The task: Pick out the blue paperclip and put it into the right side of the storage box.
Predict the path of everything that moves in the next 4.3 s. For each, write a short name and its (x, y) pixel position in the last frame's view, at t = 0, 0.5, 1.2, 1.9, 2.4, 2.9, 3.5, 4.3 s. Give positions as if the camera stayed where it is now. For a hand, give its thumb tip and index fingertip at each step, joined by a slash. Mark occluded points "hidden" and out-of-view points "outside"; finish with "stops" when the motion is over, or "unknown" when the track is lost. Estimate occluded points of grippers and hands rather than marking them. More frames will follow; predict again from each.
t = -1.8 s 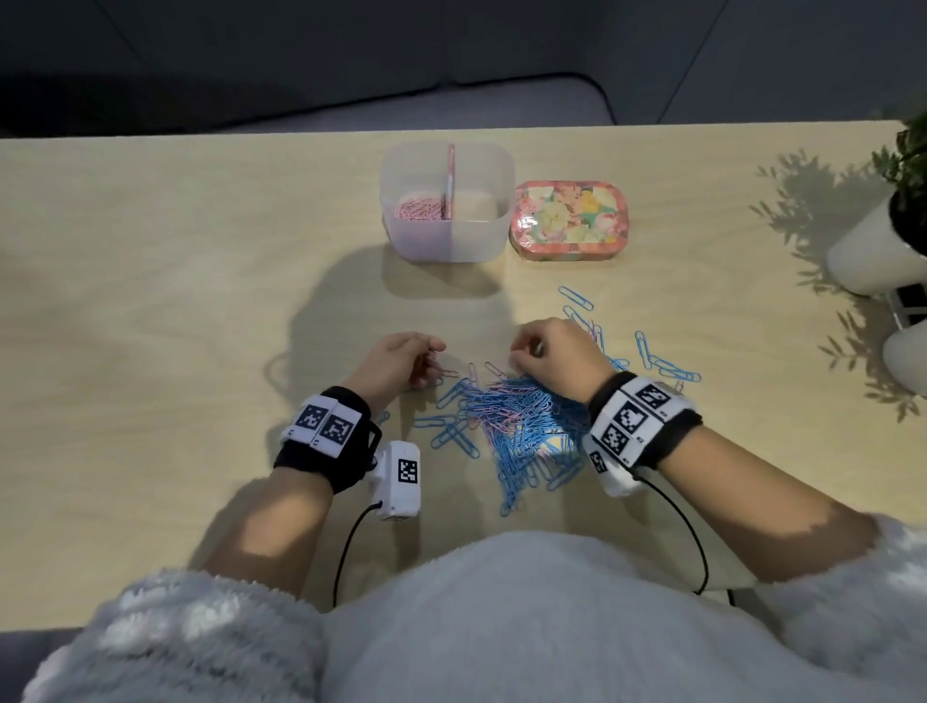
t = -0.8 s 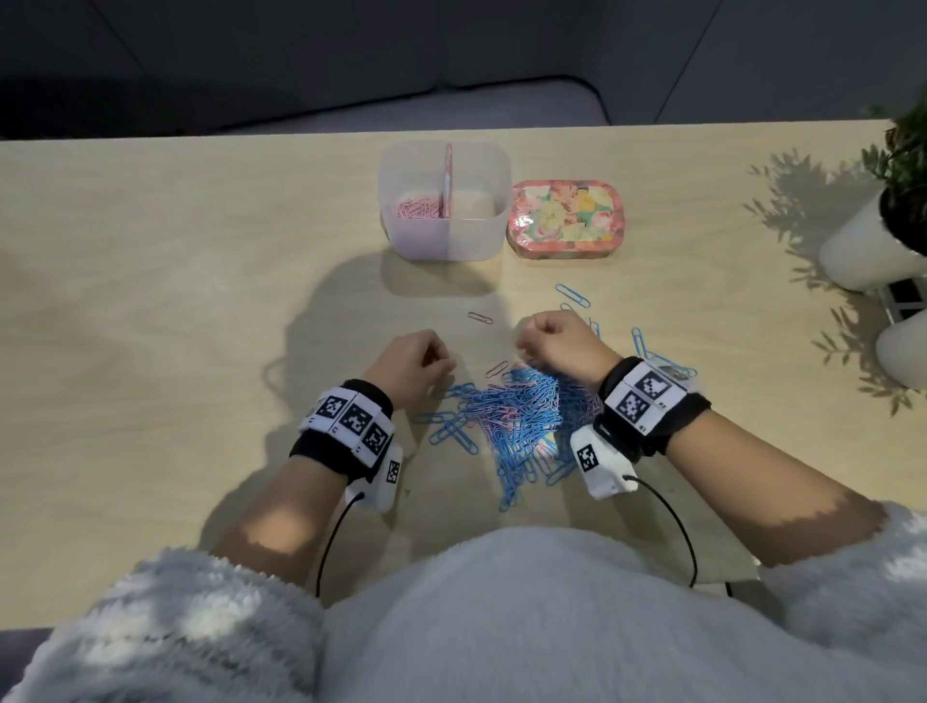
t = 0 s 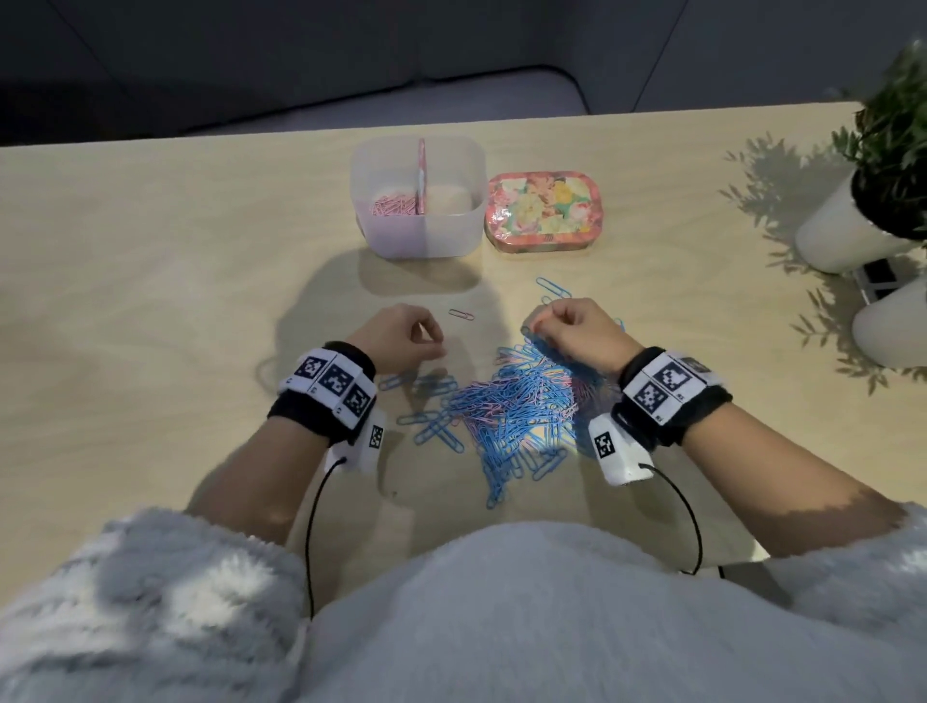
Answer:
left hand: (446, 345)/(437, 340) (462, 316)/(449, 313) (452, 344)/(447, 354) (451, 376)/(442, 375) (444, 346)/(429, 352) (429, 331)/(425, 347) (462, 396)/(452, 407) (432, 316)/(427, 318)
right hand: (542, 328)/(532, 334) (525, 329)/(523, 332) (530, 343)/(511, 337) (544, 352)/(555, 366) (483, 358)/(497, 357) (483, 347)/(475, 341) (494, 354)/(491, 349) (482, 378)/(480, 381)

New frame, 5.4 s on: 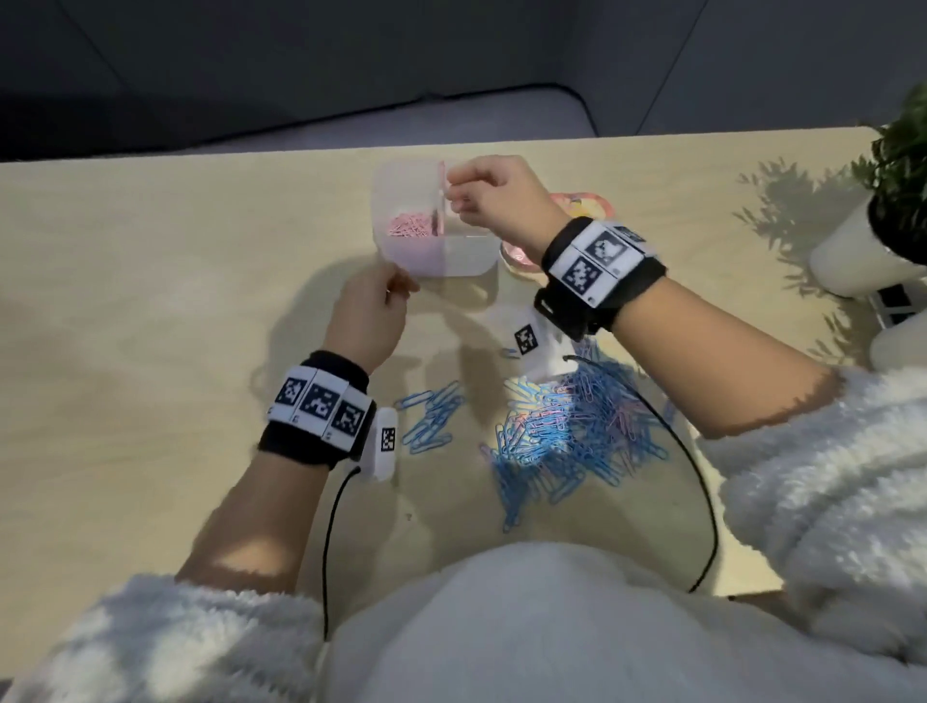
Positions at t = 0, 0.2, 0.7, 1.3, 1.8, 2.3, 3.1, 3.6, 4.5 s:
pile of blue and pink paperclips: (565, 423) (565, 423) (567, 421) (622, 451) stops
left hand: (389, 294)/(413, 288) (470, 376)/(476, 365) (478, 442)/(480, 437) (478, 447)/(471, 435) (486, 448)/(477, 440) (466, 420)/(462, 409) (465, 390)/(483, 406) (491, 411)/(493, 406) (502, 399)/(494, 418)
right hand: (473, 195)/(450, 192) (555, 290)/(539, 300) (550, 406)/(533, 386) (513, 439)/(515, 429) (551, 466)/(541, 456) (566, 458)/(568, 458) (595, 425)/(586, 429) (552, 508)/(558, 509) (552, 400)/(555, 405)

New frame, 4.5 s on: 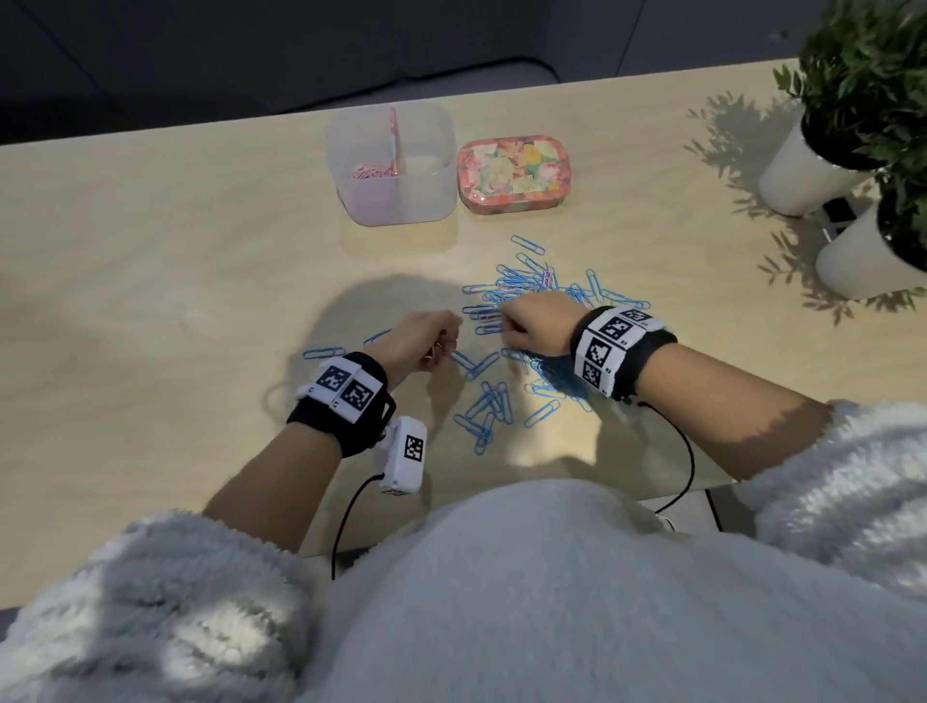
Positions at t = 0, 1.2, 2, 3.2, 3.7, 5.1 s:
left hand: (461, 324)/(452, 338) (476, 370)/(471, 372) (466, 299)/(463, 312) (496, 311)/(490, 324) (569, 341)/(564, 335) (546, 317)/(543, 314)
right hand: (512, 328)/(516, 332) (562, 313)/(551, 313) (497, 310)/(493, 308) (535, 299)/(538, 300) (595, 319)/(618, 339) (594, 385)/(621, 391)

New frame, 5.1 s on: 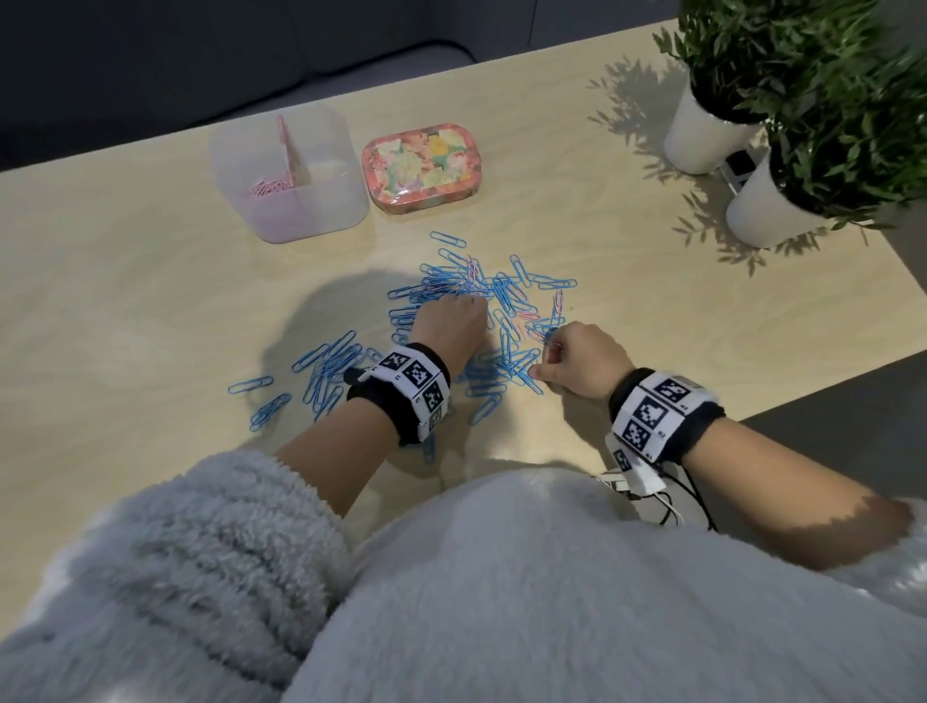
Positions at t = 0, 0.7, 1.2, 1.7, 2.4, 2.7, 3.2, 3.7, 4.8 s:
bunch of pink paperclips: hidden (471, 207) (286, 152) (242, 173) hidden hidden hidden hidden hidden
left hand: (475, 311)/(473, 308) (487, 342)/(474, 340) (441, 353)/(434, 355) (334, 280)/(341, 266) (243, 148)/(255, 173) (301, 159)/(321, 159) (483, 329)/(485, 331) (474, 320)/(477, 320) (505, 340)/(497, 333)
right hand: (533, 371)/(557, 374) (451, 200)/(449, 198) (281, 142)/(267, 138) (277, 122)/(263, 128) (565, 309)/(548, 317) (572, 321)/(571, 324) (558, 344)/(558, 335) (527, 320)/(530, 318) (563, 314)/(572, 317)

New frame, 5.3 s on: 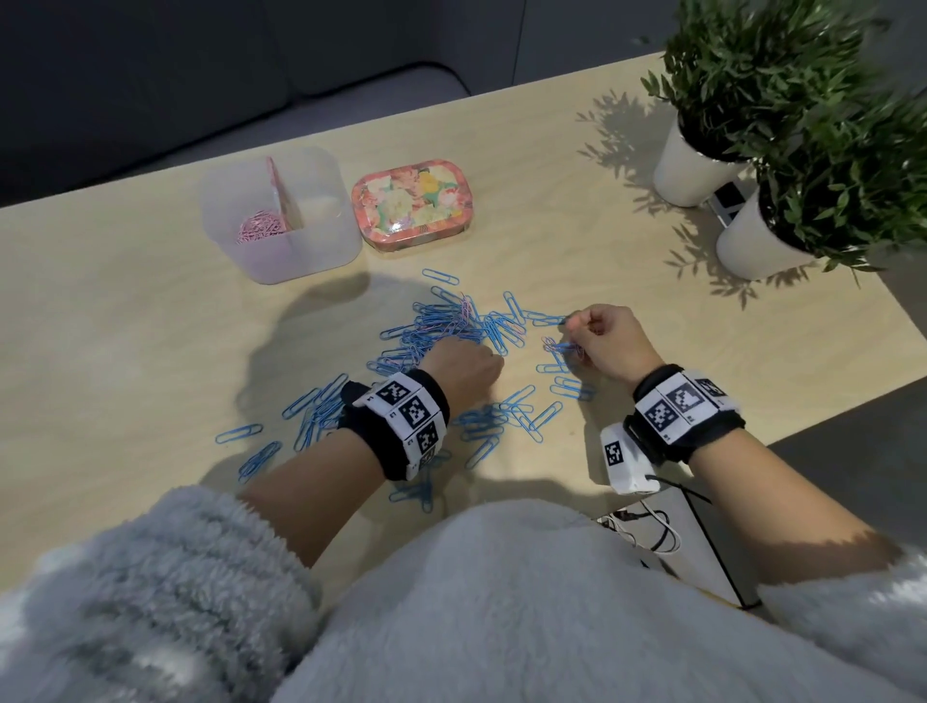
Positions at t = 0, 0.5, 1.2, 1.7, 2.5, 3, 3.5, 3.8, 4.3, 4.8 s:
bunch of pink paperclips: hidden (525, 353) (516, 354) hidden hidden (533, 323) (530, 322) (501, 305) (450, 276) (244, 207)
left hand: (486, 368)/(486, 365) (494, 330)/(498, 340) (511, 329)/(502, 357) (498, 337)/(505, 336) (485, 332)/(483, 328) (436, 358)/(434, 343) (474, 355)/(463, 357) (403, 337)/(399, 340) (227, 194)/(237, 210) (217, 292)/(237, 273)
right hand: (576, 331)/(563, 333) (539, 360)/(533, 342) (520, 355)/(504, 346) (561, 329)/(571, 339) (522, 322)/(546, 338) (517, 334)/(528, 346) (505, 293)/(514, 307) (450, 312)/(468, 316) (437, 260)/(438, 268) (238, 185)/(229, 189)

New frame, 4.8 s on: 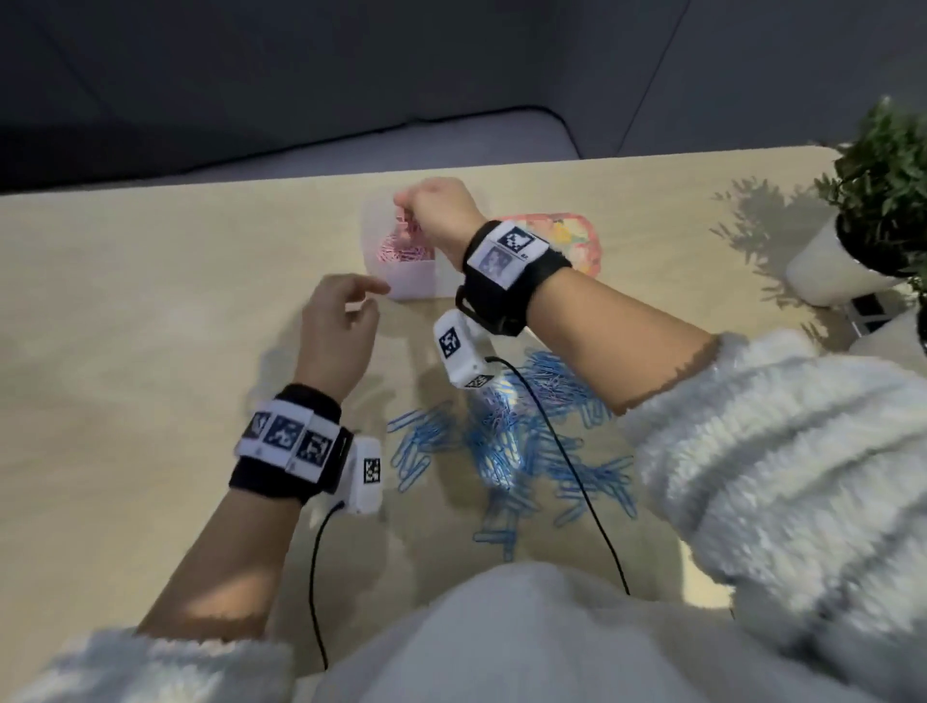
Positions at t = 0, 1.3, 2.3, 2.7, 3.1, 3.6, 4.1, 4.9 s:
bunch of pink paperclips: hidden hidden hidden hidden (566, 398) (604, 403) (602, 421) (574, 406)
left hand: (368, 305)/(389, 291) (474, 417)/(472, 403) (489, 410)/(485, 408) (451, 362)/(455, 370) (473, 396)/(462, 391) (485, 373)/(493, 367) (507, 392)/(486, 394) (496, 390)/(491, 374)
right hand: (406, 211)/(402, 215) (545, 400)/(546, 396) (585, 392)/(585, 382) (519, 405)/(522, 398) (559, 401)/(581, 399) (612, 405)/(599, 397) (578, 434)/(590, 438) (555, 417)/(553, 423)

